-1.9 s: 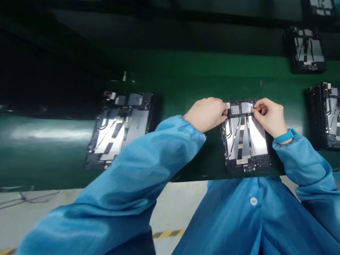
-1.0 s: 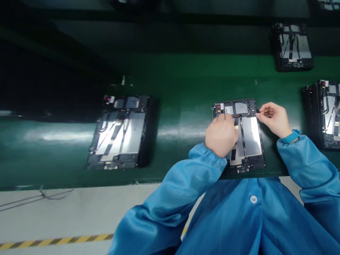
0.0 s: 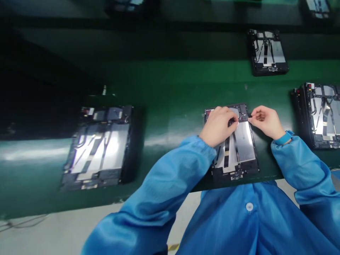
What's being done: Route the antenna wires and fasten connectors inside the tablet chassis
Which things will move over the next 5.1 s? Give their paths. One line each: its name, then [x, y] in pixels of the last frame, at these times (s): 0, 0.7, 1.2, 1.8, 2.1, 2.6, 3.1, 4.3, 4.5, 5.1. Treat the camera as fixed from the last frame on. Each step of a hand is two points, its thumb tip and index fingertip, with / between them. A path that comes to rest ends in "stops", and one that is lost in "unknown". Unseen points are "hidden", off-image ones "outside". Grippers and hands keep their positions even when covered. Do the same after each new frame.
left hand: [235, 122]/[236, 124] [240, 118]/[240, 121] [239, 117]/[240, 121] [239, 115]/[241, 118] [239, 116]/[241, 118] [240, 115]/[241, 118] [203, 129]/[200, 140] [217, 158]/[209, 153] [216, 159]/[207, 154] [214, 148]/[204, 147]
right hand: [246, 120]/[251, 117] [246, 119]/[253, 116] [247, 119]/[254, 115] [242, 115]/[247, 108] [243, 119]/[247, 112] [244, 119]/[247, 113] [255, 106]/[260, 102] [216, 141]/[213, 146] [215, 139]/[212, 144] [213, 138]/[211, 141]

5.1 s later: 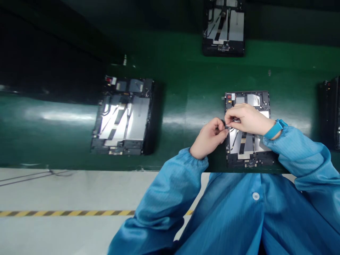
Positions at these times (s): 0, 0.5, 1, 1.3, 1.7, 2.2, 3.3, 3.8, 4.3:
open black tablet chassis: [249, 130] [249, 130] [249, 130] [249, 130] [248, 130] [245, 132] [114, 117] stops
open black tablet chassis: [225, 25] [225, 25] [225, 25] [225, 25] [225, 25] [225, 25] [225, 25] outside outside
left hand: [230, 133]/[220, 131] [227, 128]/[219, 122] [228, 125]/[220, 116] [227, 114]/[218, 106] [233, 107]/[223, 106] [228, 122]/[227, 107] [107, 85]/[108, 79] unknown
right hand: [230, 123]/[228, 126] [231, 112]/[228, 115] [230, 107]/[227, 107] [235, 104]/[232, 103] [238, 101]/[235, 101] [260, 133]/[269, 110] [261, 120]/[259, 119] [266, 107]/[262, 104] [266, 104]/[264, 102]

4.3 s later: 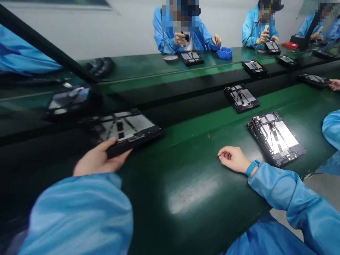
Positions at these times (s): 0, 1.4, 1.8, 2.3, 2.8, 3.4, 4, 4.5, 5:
open black tablet chassis: [123, 130] [226, 190] [224, 192] [222, 195] [228, 194] [223, 195] [224, 193] stops
left hand: [127, 142]/[124, 139] [210, 212]/[212, 208] [203, 220]/[199, 229] [197, 188]/[195, 185] [204, 188]/[198, 184] [202, 185]/[196, 183] [200, 184]/[195, 184] [198, 179]/[200, 182] [210, 182]/[208, 179]
right hand: [221, 158]/[218, 157] [208, 155]/[209, 157] [219, 167]/[216, 170] [219, 178]/[216, 182] [220, 179]/[220, 183] [220, 179]/[219, 182] [221, 180]/[218, 184] [223, 178]/[218, 184] [226, 161]/[221, 164]

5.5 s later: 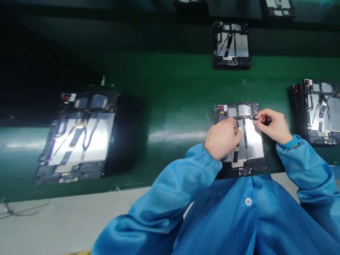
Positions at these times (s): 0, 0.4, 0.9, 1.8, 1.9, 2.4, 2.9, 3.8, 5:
left hand: [236, 130]/[234, 128] [231, 130]/[232, 131] [249, 118]/[250, 121] [252, 116]/[255, 117] [255, 116]/[257, 117] [251, 112]/[252, 115] [248, 109]/[251, 110] [222, 145]/[212, 126] [224, 141]/[216, 139]
right hand: [257, 122]/[255, 120] [258, 119]/[259, 116] [258, 119]/[261, 115] [259, 114]/[267, 111] [257, 112]/[265, 110] [255, 116]/[260, 111] [257, 117]/[261, 112] [236, 145]/[234, 147] [228, 132]/[226, 136]

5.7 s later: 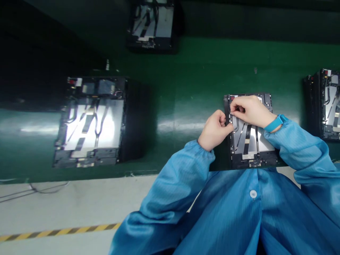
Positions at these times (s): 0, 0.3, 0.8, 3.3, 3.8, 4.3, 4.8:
open black tablet chassis: [252, 131] [251, 131] [252, 131] hidden hidden [89, 122] [89, 122]
open black tablet chassis: [152, 23] [152, 23] [152, 23] hidden outside [222, 74] [255, 131]
left hand: [230, 127]/[222, 123] [229, 124]/[220, 119] [231, 113]/[219, 108] unknown
right hand: [234, 111]/[233, 114] [235, 106]/[233, 107] [239, 107]/[233, 106] [226, 134]/[220, 126] [222, 129]/[219, 121] [286, 91]/[286, 90] [260, 93]/[258, 95]

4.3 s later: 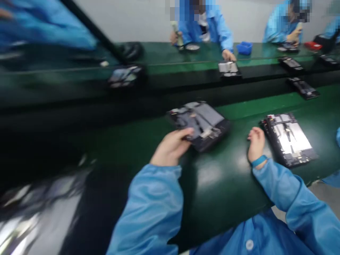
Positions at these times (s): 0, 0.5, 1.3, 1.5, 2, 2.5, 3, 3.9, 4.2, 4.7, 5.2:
open black tablet chassis: [186, 141] [232, 179] [231, 181] stops
right hand: [250, 132]/[252, 130] [229, 141]/[229, 142] [225, 153]/[226, 155] [225, 163]/[228, 164] [222, 169]/[225, 170] [226, 168]/[227, 168] [228, 167]/[228, 166] [240, 159]/[242, 157] [242, 157]/[243, 156] [244, 157]/[246, 156] [239, 152]/[244, 149]

